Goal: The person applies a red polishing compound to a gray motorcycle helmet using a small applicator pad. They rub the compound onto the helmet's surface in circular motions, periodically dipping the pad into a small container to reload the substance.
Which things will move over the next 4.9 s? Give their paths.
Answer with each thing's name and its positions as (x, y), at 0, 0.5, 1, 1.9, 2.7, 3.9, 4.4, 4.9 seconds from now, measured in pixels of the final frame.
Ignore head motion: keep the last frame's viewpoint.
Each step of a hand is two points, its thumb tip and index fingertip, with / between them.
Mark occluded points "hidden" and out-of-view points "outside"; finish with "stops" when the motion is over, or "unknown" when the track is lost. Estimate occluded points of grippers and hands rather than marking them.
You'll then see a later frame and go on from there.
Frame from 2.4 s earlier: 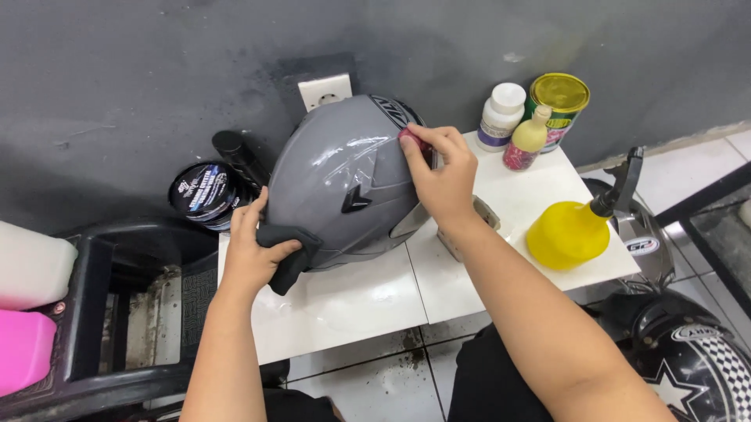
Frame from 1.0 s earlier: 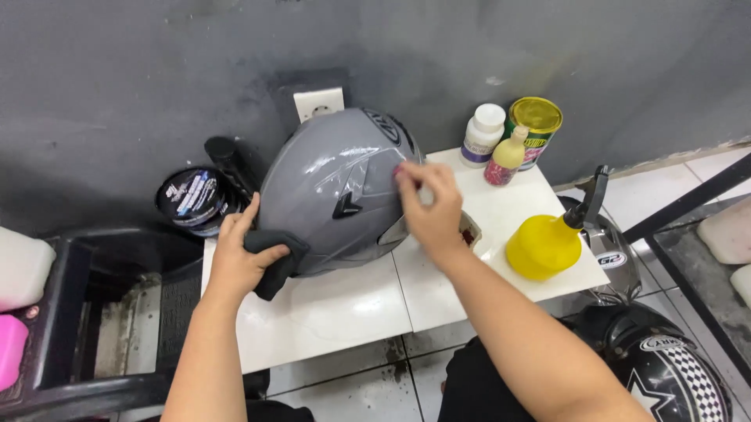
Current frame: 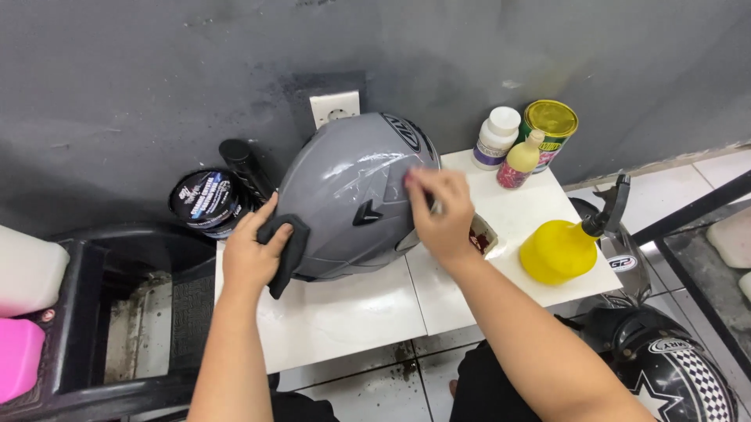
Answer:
small red applicator pad: (412, 181) (388, 142) (364, 154) (330, 156) (349, 169) (407, 164) (422, 159) (420, 170)
black cloth: (287, 250) (291, 244) (287, 243) (285, 240) (282, 242) (267, 249) stops
left hand: (292, 226)/(276, 195) (276, 202)/(275, 199) (269, 198)/(270, 214) (259, 212)/(260, 218) (260, 217)/(254, 219) stops
right hand: (409, 180)/(409, 170) (386, 139)/(383, 130) (365, 155)/(360, 149) (330, 157)/(326, 153) (352, 170)/(347, 169) (404, 166)/(405, 154) (418, 160)/(421, 147) (414, 169)/(416, 156)

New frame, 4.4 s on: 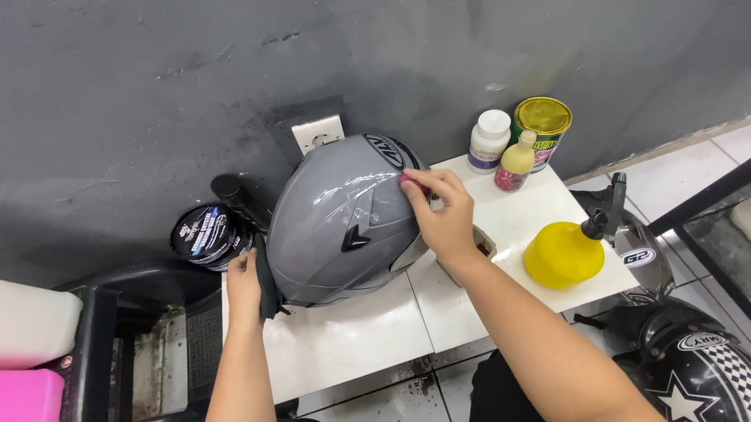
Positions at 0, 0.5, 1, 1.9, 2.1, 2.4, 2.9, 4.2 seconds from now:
small red applicator pad: (407, 182) (406, 194) (340, 183) (291, 250) (309, 200) (287, 239) (318, 204) (346, 210)
black cloth: (268, 281) (273, 278) (279, 270) (276, 273) (275, 273) (275, 272) (276, 273) (265, 293)
left hand: (259, 249)/(257, 257) (257, 249)/(258, 255) (259, 245)/(263, 250) (263, 238)/(256, 249) (261, 240)/(255, 251) (260, 237)/(255, 250) (265, 240)/(260, 253) (266, 262)/(248, 275)
right hand: (404, 183)/(405, 170) (400, 193)/(400, 180) (341, 181)/(334, 177) (297, 261)/(284, 261) (318, 202)/(310, 201) (293, 243)/(285, 245) (322, 207)/(318, 206) (348, 215)/(341, 214)

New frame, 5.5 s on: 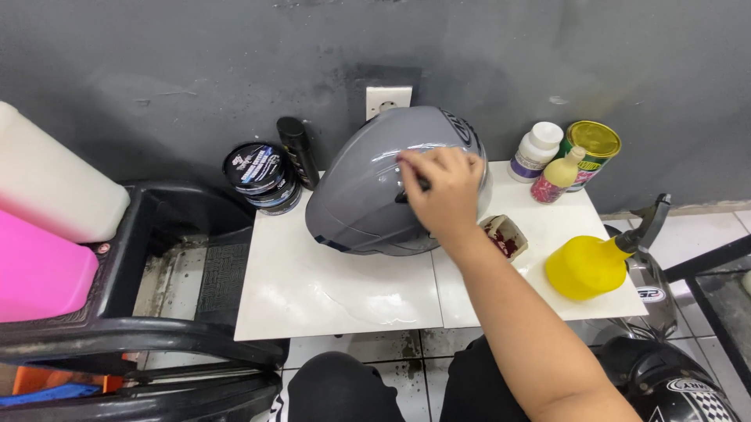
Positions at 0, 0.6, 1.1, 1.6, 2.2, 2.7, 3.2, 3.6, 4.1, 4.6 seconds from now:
small red applicator pad: (402, 159) (402, 165) (384, 170) (385, 159) (354, 185) (362, 175) (371, 164) (414, 142) (442, 148) (453, 165)
black cloth: hidden hidden (283, 359) (310, 270) (308, 259) (316, 258) (315, 256) (314, 259) (312, 265) (310, 265)
right hand: (407, 161)/(403, 157) (402, 170)/(397, 166) (387, 170)/(383, 168) (384, 166)/(378, 159) (357, 191)/(351, 186) (339, 196)/(337, 194) (376, 169)/(376, 166) (413, 149)/(410, 146) (442, 148)/(438, 140) (451, 165)/(453, 155)

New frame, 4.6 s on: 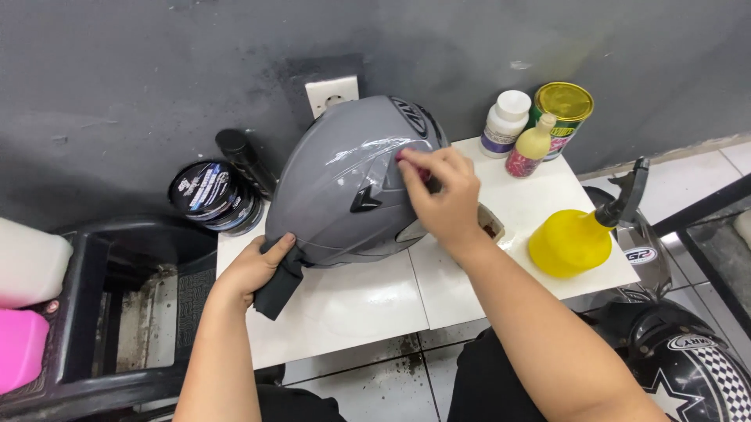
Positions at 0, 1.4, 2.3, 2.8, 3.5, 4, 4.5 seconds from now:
small red applicator pad: (407, 159) (412, 169) (485, 193) (467, 230) hidden hidden (463, 232)
right hand: (405, 159)/(405, 148) (413, 172)/(408, 165) (478, 182)/(474, 173) (486, 230)/(454, 226) (476, 231)/(464, 235) (475, 243)/(462, 232) (485, 233)/(460, 241)

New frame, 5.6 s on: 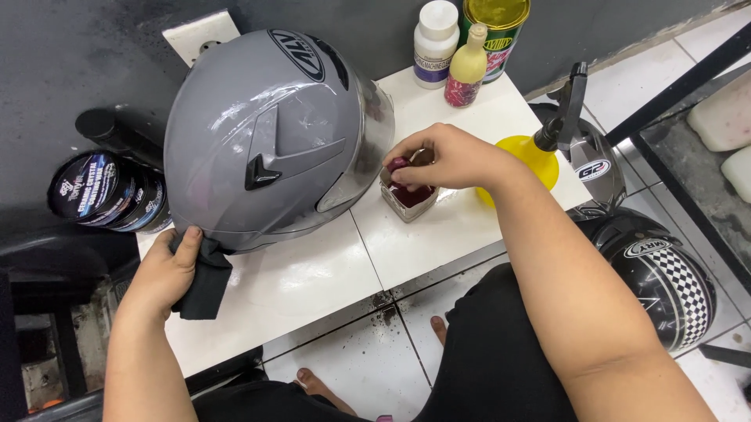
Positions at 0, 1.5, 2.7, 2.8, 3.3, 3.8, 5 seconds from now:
small red applicator pad: (400, 168) (389, 153) (282, 119) (292, 120) (291, 80) (212, 175) (213, 160)
gray motorcycle helmet: (273, 141) (274, 140) (264, 145) (267, 147) (259, 148) (266, 142) (258, 146)
left hand: (198, 225)/(191, 229) (199, 225)/(191, 233) (207, 208)/(212, 220) (207, 208)/(211, 220) (201, 209)/(206, 222) (201, 207)/(211, 218) (220, 240)/(193, 216)
right hand: (395, 174)/(384, 172) (379, 164)/(370, 141) (282, 128)/(277, 111) (286, 122)/(283, 104) (278, 85)/(278, 60) (211, 165)/(203, 161) (215, 166)/(215, 166)

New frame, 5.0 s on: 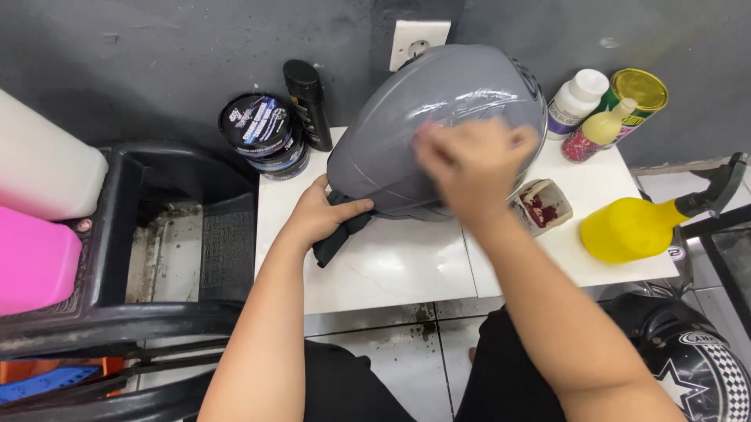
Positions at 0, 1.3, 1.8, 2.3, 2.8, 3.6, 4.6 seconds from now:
small red applicator pad: (425, 131) (424, 123) (407, 170) (444, 168) (489, 182) (509, 175) (507, 176)
left hand: (378, 201)/(339, 174) (379, 200)/(351, 186) (377, 202)/(352, 191) (372, 200)/(350, 188) (367, 197)/(348, 186) (371, 200)/(344, 192) (361, 193)/(342, 196)
right hand: (421, 136)/(427, 136) (417, 127)/(421, 127) (408, 170)/(408, 172) (435, 179)/(435, 177) (479, 187)/(478, 188) (508, 175)/(510, 163) (497, 179)/(499, 168)

